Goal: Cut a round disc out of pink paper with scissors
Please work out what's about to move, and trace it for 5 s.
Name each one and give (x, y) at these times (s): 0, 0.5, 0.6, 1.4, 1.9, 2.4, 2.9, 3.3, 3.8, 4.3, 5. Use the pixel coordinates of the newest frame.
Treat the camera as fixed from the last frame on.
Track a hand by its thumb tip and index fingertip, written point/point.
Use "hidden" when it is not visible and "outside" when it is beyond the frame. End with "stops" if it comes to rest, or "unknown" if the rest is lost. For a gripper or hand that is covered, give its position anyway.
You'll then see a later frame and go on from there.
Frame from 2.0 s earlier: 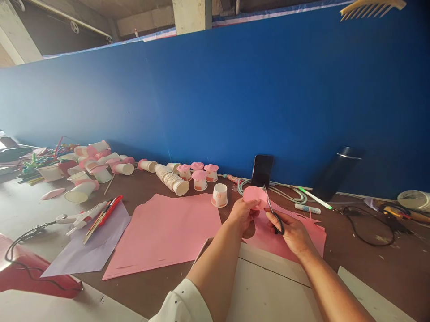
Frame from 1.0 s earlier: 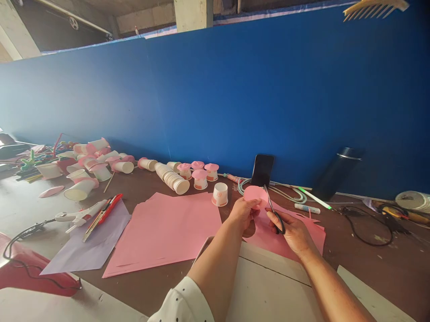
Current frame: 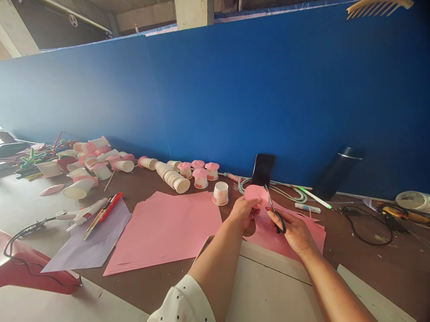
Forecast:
left hand: (264, 198)/(258, 198) (264, 198)/(257, 199) (264, 198)/(256, 198) (256, 192)/(253, 193) (259, 193)/(254, 194) (261, 196)/(257, 195) stops
right hand: (268, 210)/(264, 215) (267, 210)/(264, 216) (267, 210)/(264, 216) (269, 211)/(265, 213) (267, 211)/(263, 213) (267, 211)/(264, 217) (267, 211)/(264, 216) (267, 211)/(264, 215) (267, 212)/(265, 215) (267, 212)/(267, 221) (267, 212)/(270, 225)

